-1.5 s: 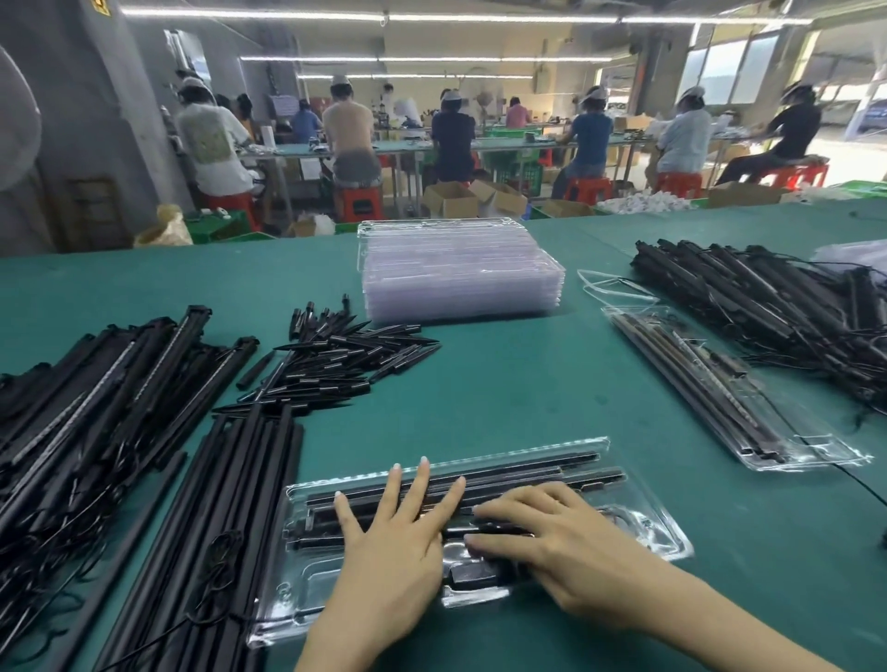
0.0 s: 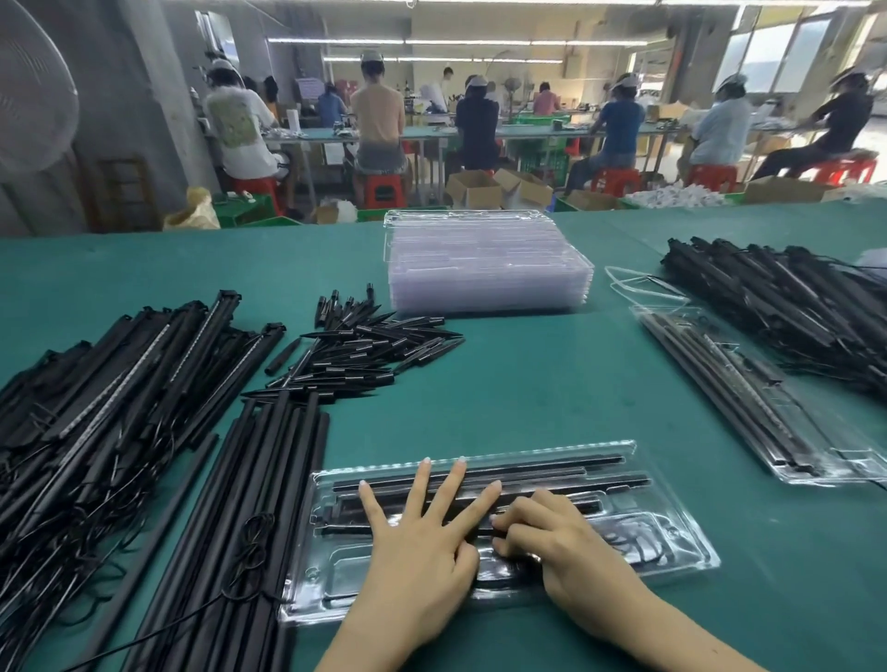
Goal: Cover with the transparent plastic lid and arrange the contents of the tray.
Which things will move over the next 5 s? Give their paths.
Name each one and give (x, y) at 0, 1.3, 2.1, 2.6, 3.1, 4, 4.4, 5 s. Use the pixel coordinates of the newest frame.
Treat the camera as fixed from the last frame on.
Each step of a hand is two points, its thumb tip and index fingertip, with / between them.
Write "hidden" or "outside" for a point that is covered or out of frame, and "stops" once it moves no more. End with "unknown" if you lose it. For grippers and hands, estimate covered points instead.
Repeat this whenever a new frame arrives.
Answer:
clear plastic clamshell tray with black lamp parts: (496, 527) (503, 517) (512, 512) (515, 511) (516, 502) (514, 515) (505, 509) (517, 510)
black cable with inline switch: (502, 565) (485, 554) (489, 551) (493, 541) (498, 540) (491, 555) (498, 541) (501, 550)
left hand: (465, 526)/(511, 478) (501, 567)/(489, 476) (394, 640)/(387, 527) (316, 615)/(318, 566) (314, 581)/(318, 594) (314, 552)/(312, 594) (306, 599)/(307, 548) (290, 577)/(300, 577)
right hand: (510, 534)/(510, 559) (512, 540)/(512, 528) (506, 516)/(514, 544) (518, 504)/(519, 532) (533, 509)/(525, 530) (509, 506)/(524, 552) unknown

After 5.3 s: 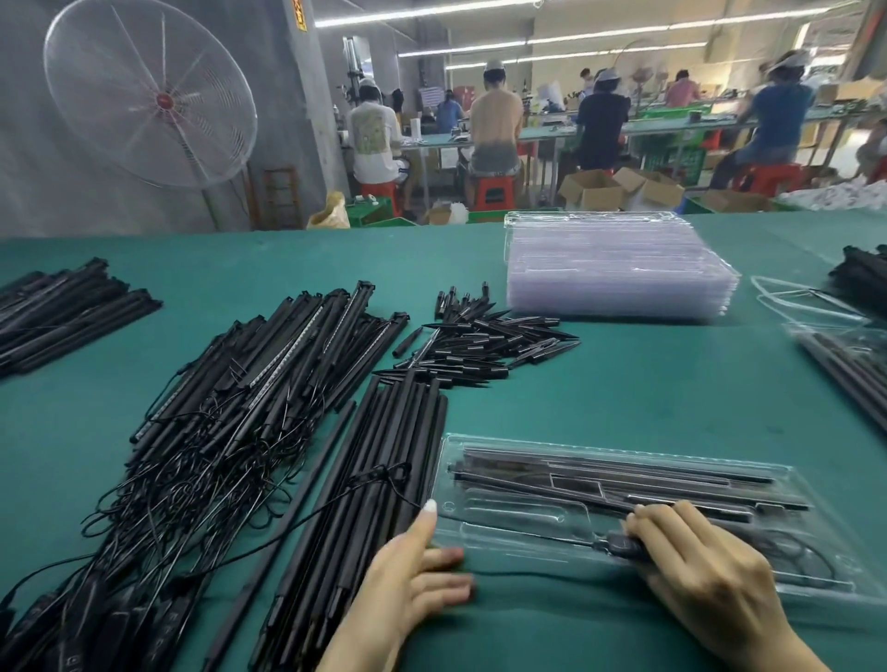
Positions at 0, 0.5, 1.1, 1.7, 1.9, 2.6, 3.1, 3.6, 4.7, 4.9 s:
clear plastic clamshell tray with black lamp parts: (640, 510) (647, 509) (652, 513) (652, 510) (653, 513) (662, 502) (659, 513) (652, 509) (629, 510) (633, 516)
left hand: (437, 516)/(446, 536) (458, 496)/(469, 506) (451, 490)/(446, 502) (461, 491)/(443, 485) (472, 498)/(477, 515) (472, 489)/(465, 499) (470, 495)/(464, 516) (470, 506)/(463, 524) (436, 456)/(408, 479) (452, 463)/(453, 473)
right hand: (636, 522)/(640, 529) (649, 527)/(647, 539) (657, 528)/(650, 539) (656, 530)/(651, 541) (662, 532)/(652, 540) (644, 512)/(654, 528) (663, 522)/(653, 530) (673, 540)/(655, 528) (463, 506)/(461, 537) (434, 560)/(432, 500)

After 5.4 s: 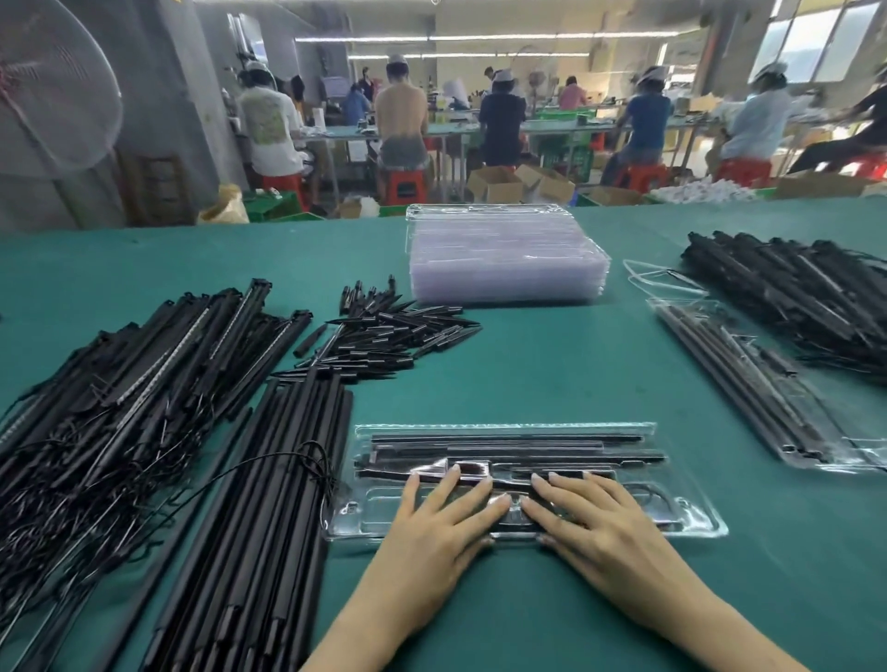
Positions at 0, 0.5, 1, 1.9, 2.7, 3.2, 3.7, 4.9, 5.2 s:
clear plastic clamshell tray with black lamp parts: (516, 479) (513, 475) (506, 479) (509, 478) (531, 451) (507, 417) (496, 427) (492, 422) (494, 429)
black cable with inline switch: (513, 525) (504, 505) (505, 512) (508, 511) (553, 475) (552, 418) (536, 421) stops
left hand: (490, 548)/(500, 524) (447, 557)/(489, 483) (467, 544)/(491, 481) (468, 537)/(493, 479) (533, 493)/(532, 482) (497, 388)/(482, 415) (473, 413)/(475, 437) (477, 399)/(464, 427) (467, 406)/(465, 435)
right hand: (547, 522)/(526, 504) (532, 521)/(523, 494) (690, 506)/(670, 489) (681, 501)/(699, 525) (519, 450)/(517, 474) (526, 408)/(520, 417) (511, 412)/(516, 428) (509, 394)/(509, 412) (502, 405)/(510, 422)

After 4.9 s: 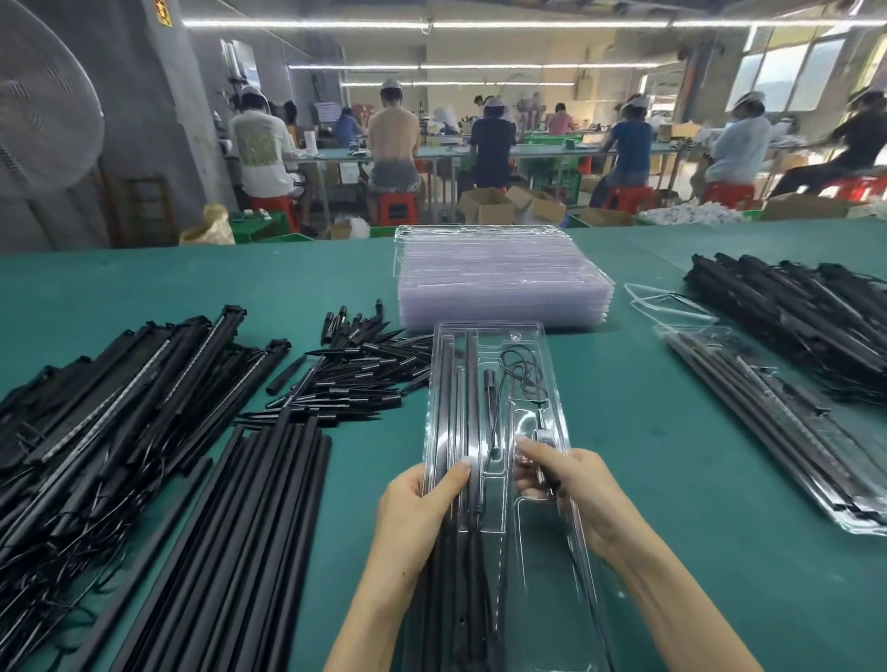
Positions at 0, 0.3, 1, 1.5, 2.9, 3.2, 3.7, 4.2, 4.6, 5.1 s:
clear plastic clamshell tray with black lamp parts: (492, 478) (494, 486) (445, 462) (433, 440) (488, 475) (488, 479) (479, 473) (486, 482) (492, 479) (480, 465)
black cable with inline switch: (545, 463) (540, 469) (478, 414) (462, 389) (541, 455) (537, 461) (528, 457) (534, 472) (538, 476) (530, 463)
left hand: (474, 454)/(459, 482) (462, 459)/(460, 492) (400, 435)/(419, 437) (379, 431)/(407, 427) (449, 476)/(457, 481) (446, 475)/(454, 485) (438, 480)/(441, 480) (460, 487)/(459, 476) (470, 493)/(468, 474) (459, 489)/(457, 460)
right hand: (512, 443)/(512, 465) (503, 457)/(513, 476) (502, 573)/(511, 586) (491, 560)/(504, 572) (504, 320)/(505, 333) (506, 333)/(509, 336) (498, 331)/(503, 333) (508, 350)/(513, 349) (514, 353)/(522, 349) (510, 381)/(508, 400)

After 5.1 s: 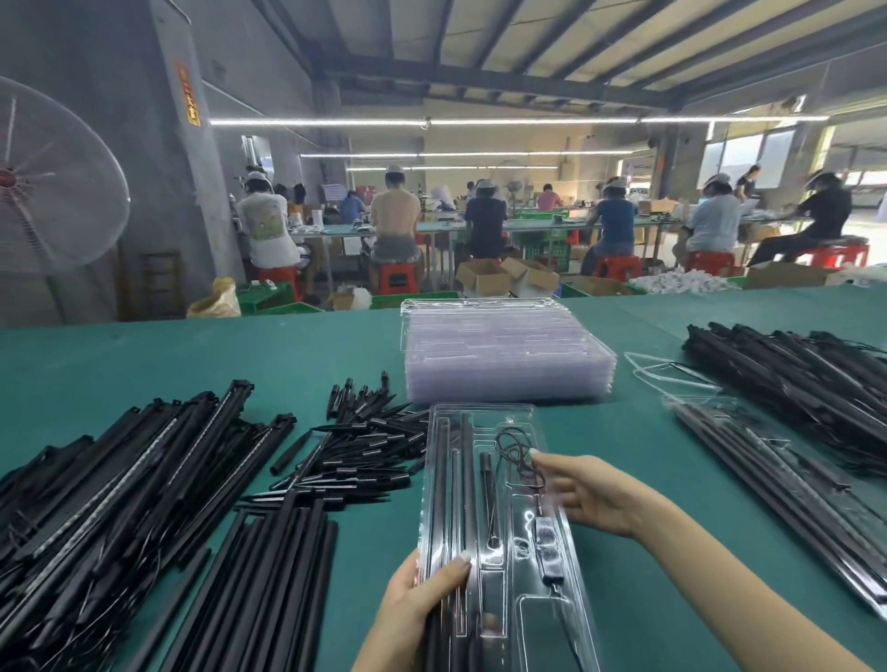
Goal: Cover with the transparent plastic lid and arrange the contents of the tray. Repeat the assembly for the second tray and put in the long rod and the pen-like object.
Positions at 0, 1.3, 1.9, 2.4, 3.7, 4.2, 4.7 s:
clear plastic clamshell tray with black lamp parts: (496, 554) (655, 494) (840, 480) (802, 484) hidden (806, 490) (806, 490)
black cable with inline switch: (549, 551) (697, 460) (883, 460) (848, 464) hidden hidden hidden
empty clear plastic clamshell tray: hidden hidden hidden hidden (505, 325) (568, 499) (573, 577)
left hand: (477, 585)/(471, 549) (672, 530)/(670, 520) outside/(853, 527) (861, 521)/(747, 491) unknown
right hand: (522, 460)/(521, 480) (756, 557)/(718, 550) outside outside (438, 354)/(444, 351) (546, 522)/(538, 536) outside

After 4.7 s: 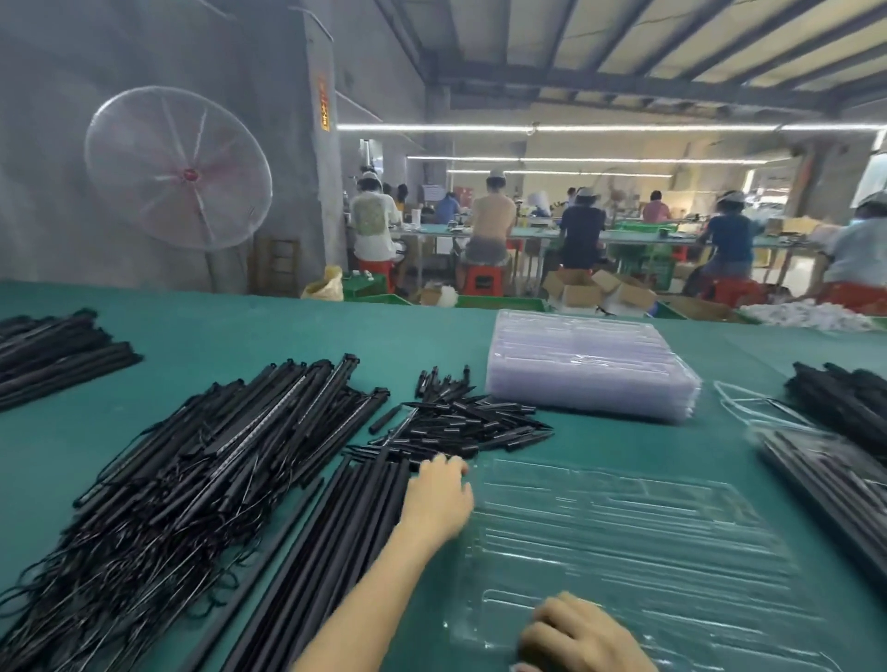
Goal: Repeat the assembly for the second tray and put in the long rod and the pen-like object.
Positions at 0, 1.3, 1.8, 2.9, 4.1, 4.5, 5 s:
long black rods: hidden (608, 542) (618, 556) stops
black pen-like spike: hidden hidden hidden hidden (491, 433) (710, 561) (785, 598)
left hand: (462, 477)/(461, 463) (525, 513)/(511, 513) (507, 529)/(509, 522) (513, 530)/(528, 519) (486, 530)/(503, 514) (492, 537)/(505, 518) (492, 541)/(509, 523)
right hand: (518, 608)/(542, 624) (713, 597)/(703, 566) (746, 599)/(730, 572) (734, 587)/(729, 601) (514, 443)/(521, 448) (759, 562)/(757, 553) (784, 556)/(773, 530)

